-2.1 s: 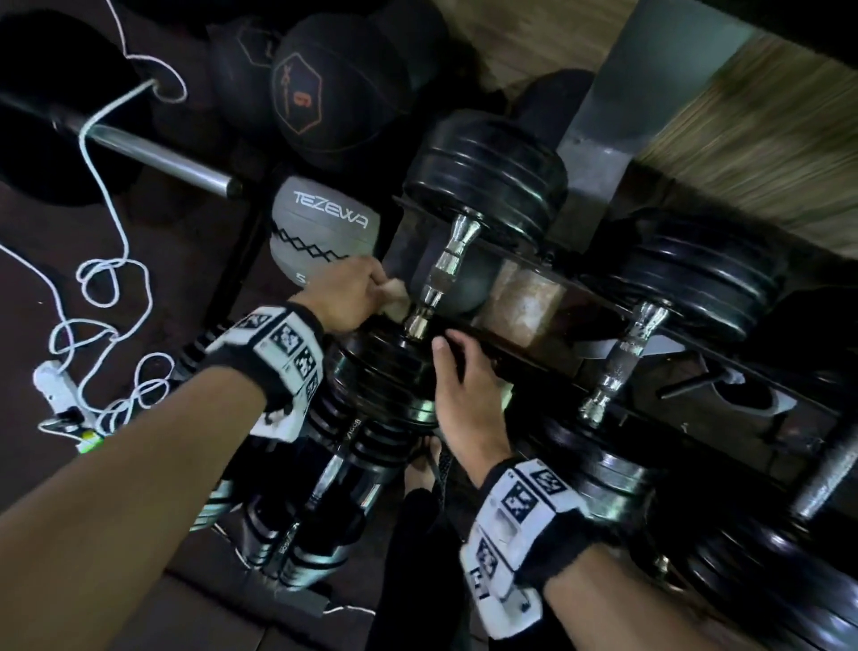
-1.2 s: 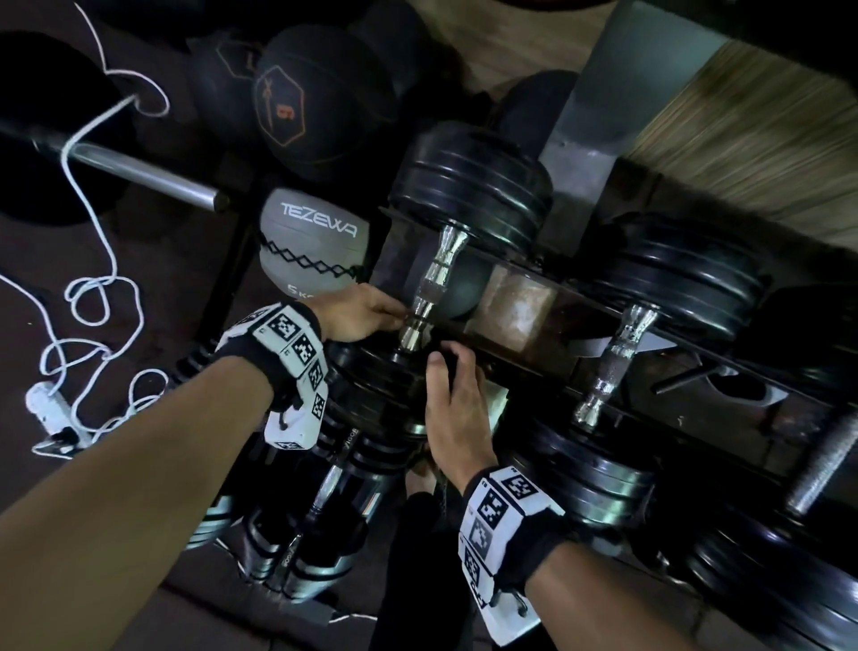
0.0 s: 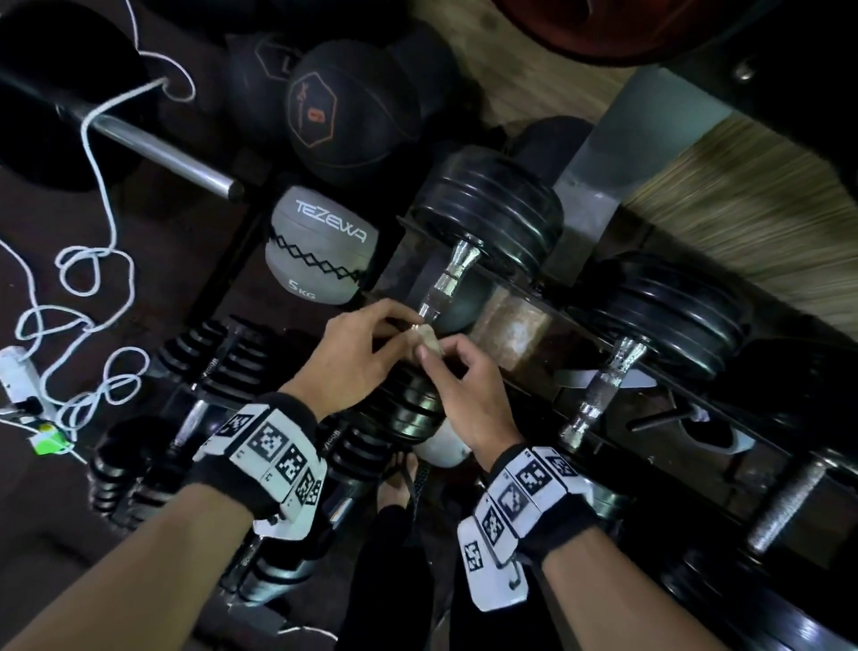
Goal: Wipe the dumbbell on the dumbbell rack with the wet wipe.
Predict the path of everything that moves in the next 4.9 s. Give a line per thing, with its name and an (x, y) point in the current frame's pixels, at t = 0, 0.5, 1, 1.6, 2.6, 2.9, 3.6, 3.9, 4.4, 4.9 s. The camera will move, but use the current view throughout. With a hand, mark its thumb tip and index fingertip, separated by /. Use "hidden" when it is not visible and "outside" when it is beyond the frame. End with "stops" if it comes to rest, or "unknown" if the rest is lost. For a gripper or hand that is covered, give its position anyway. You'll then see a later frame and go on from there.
crumpled white wet wipe: (424, 338) (472, 273) (466, 263) (453, 254) (467, 268) (455, 250) (467, 266) (445, 250) (460, 307) (469, 279)
left hand: (419, 334)/(419, 323) (383, 311)/(393, 319) (381, 313)/(393, 325) (382, 317)/(395, 327) (444, 250)/(446, 250) (440, 257)/(448, 268) (438, 263)/(453, 269) (432, 253)/(446, 247) (417, 306)/(407, 283) (357, 307)/(365, 317)
right hand: (427, 345)/(429, 357) (473, 275)/(465, 274) (468, 267)/(473, 251) (454, 266)/(452, 246) (431, 351)/(416, 338) (425, 353)/(412, 345) (424, 354)/(411, 347) (425, 351)/(416, 341) (478, 298)/(473, 299) (463, 288)/(456, 281)

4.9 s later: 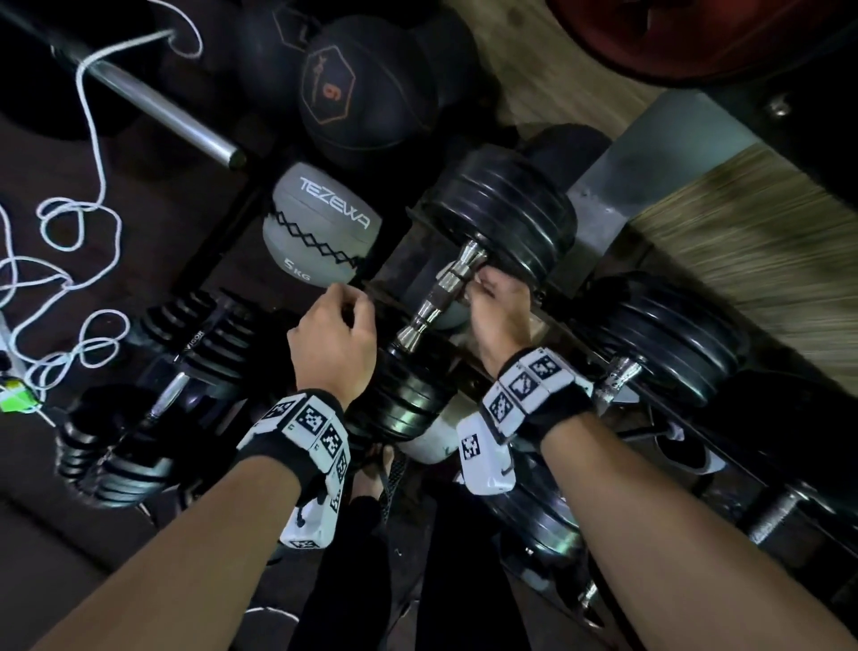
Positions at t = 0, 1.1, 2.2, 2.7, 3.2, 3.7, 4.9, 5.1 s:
crumpled white wet wipe: (473, 279) (453, 322) (433, 345) (469, 292) (472, 286) (478, 275) (462, 265) (430, 304)
right hand: (467, 288)/(460, 280) (455, 315)/(446, 308) (433, 340)/(428, 334) (477, 295)/(482, 280) (463, 291)/(468, 279) (470, 279)/(470, 261) (469, 264)/(465, 246) (421, 306)/(416, 305)

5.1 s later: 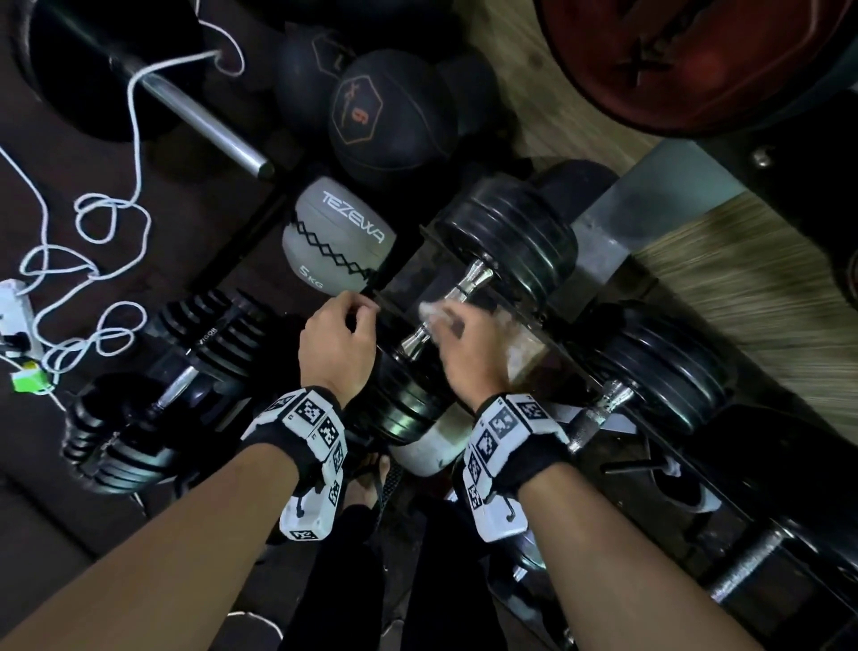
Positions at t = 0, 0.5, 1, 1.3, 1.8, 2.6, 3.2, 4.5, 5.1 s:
crumpled white wet wipe: (434, 315) (458, 330) (443, 295) (458, 270) (440, 287) (450, 275) (428, 295) (455, 271) (408, 328)
left hand: (365, 308)/(380, 313) (448, 322)/(448, 316) (436, 303)/(430, 320) (463, 271)/(463, 284) (442, 288)/(441, 291) (452, 277)/(456, 279) (429, 295)/(433, 287) (455, 278)/(460, 279) (410, 329)/(414, 334)
right hand: (426, 317)/(421, 316) (501, 340)/(498, 317) (696, 323)/(678, 320) (699, 328)/(679, 319) stops

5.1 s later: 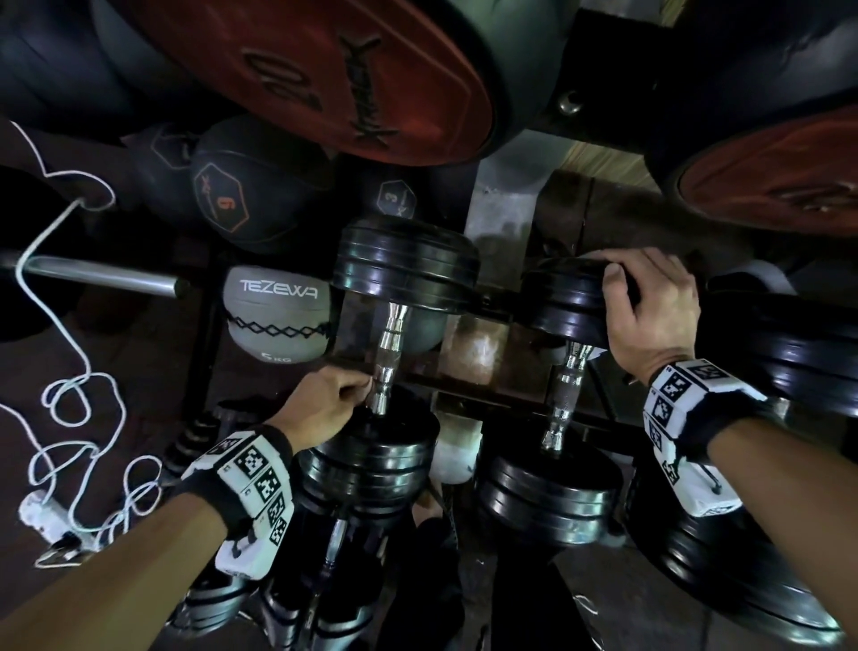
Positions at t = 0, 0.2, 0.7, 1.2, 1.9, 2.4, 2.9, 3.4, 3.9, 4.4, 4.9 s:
crumpled white wet wipe: (366, 387) (364, 391) (464, 431) (605, 457) (572, 444) (548, 434) (563, 445) (578, 445) (560, 447) (570, 440) (588, 458)
left hand: (367, 388)/(374, 387) (366, 394)/(369, 407) (456, 431)/(468, 413) (519, 440)/(518, 420) (425, 416)/(409, 414) (420, 415)/(405, 418) (418, 416)/(404, 420) (419, 418)/(402, 422) (419, 419)/(404, 423) (420, 419)/(405, 423) (580, 463)/(567, 441)
right hand: (616, 266)/(596, 258) (617, 265)/(597, 257) (591, 332)/(607, 286) (612, 446)/(603, 440) (564, 446)/(561, 450) (552, 432)/(543, 432) (567, 442)/(562, 446) (573, 442)/(565, 451) (568, 445)/(558, 447) (572, 434)/(562, 439) (594, 472)/(590, 447)

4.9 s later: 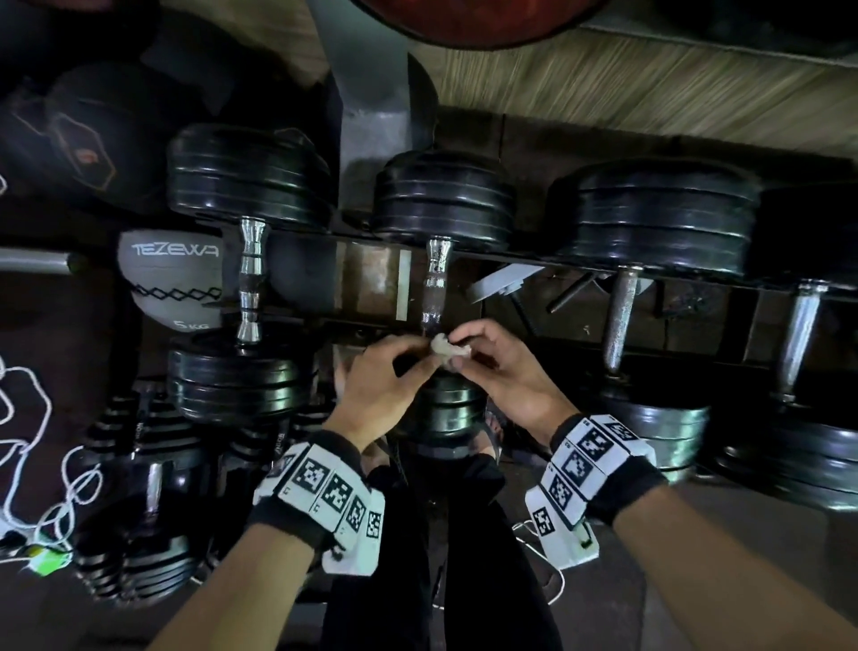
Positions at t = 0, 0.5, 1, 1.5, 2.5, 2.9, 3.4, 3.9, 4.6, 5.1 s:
crumpled white wet wipe: (449, 350) (415, 333) (431, 337) (413, 337) (457, 261) (459, 257) (442, 249) (428, 253) (415, 261) (417, 260)
left hand: (439, 355)/(434, 341) (415, 343)/(411, 349) (418, 340)/(424, 348) (413, 338)/(418, 354) (394, 325)/(407, 326) (394, 326)/(406, 325) (396, 328)/(408, 325) (398, 326)/(407, 321) (416, 273)/(419, 273) (411, 255)/(421, 260)
right hand: (453, 361)/(449, 340) (587, 368)/(588, 357) (594, 373)/(595, 376) (594, 375)/(592, 377) (453, 269)/(449, 272) (453, 262)/(441, 265) (448, 258)/(441, 241) (436, 261)/(425, 250) (448, 329)/(440, 324) (451, 334)/(439, 328)

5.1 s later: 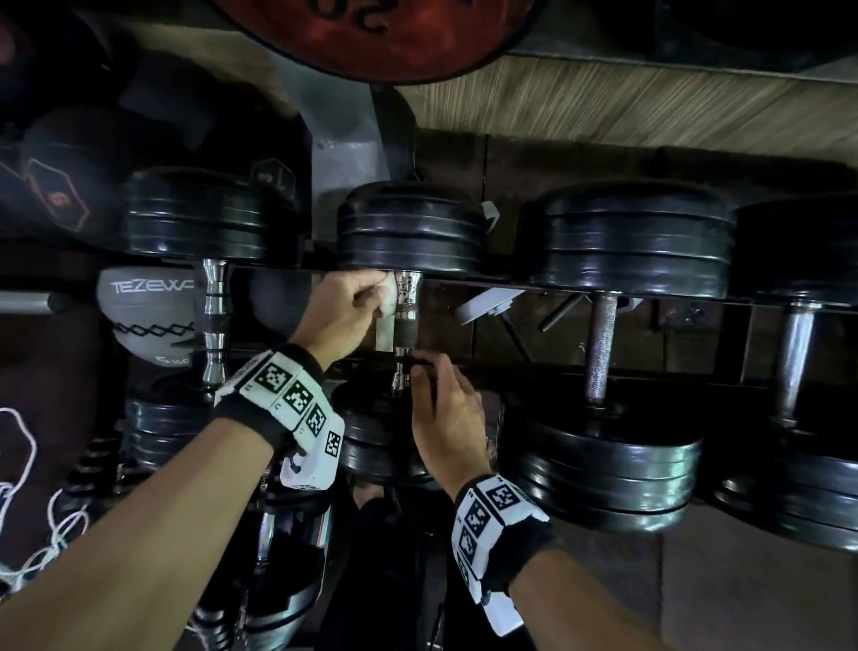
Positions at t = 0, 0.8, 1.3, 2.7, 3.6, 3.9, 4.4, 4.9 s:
crumpled white wet wipe: (386, 293) (446, 327) (432, 306) (428, 350) (420, 358) (417, 300) (414, 296) (402, 294)
left hand: (379, 287)/(390, 292) (243, 354)/(248, 347) (224, 357)/(218, 364) (224, 360)/(221, 367) stops
right hand: (421, 370)/(412, 362) (442, 322)/(437, 326) (429, 306)/(419, 306) (428, 354)/(418, 362) (423, 358)/(412, 373) (421, 306)/(412, 299) (416, 302)/(404, 284) (413, 300)/(394, 303)

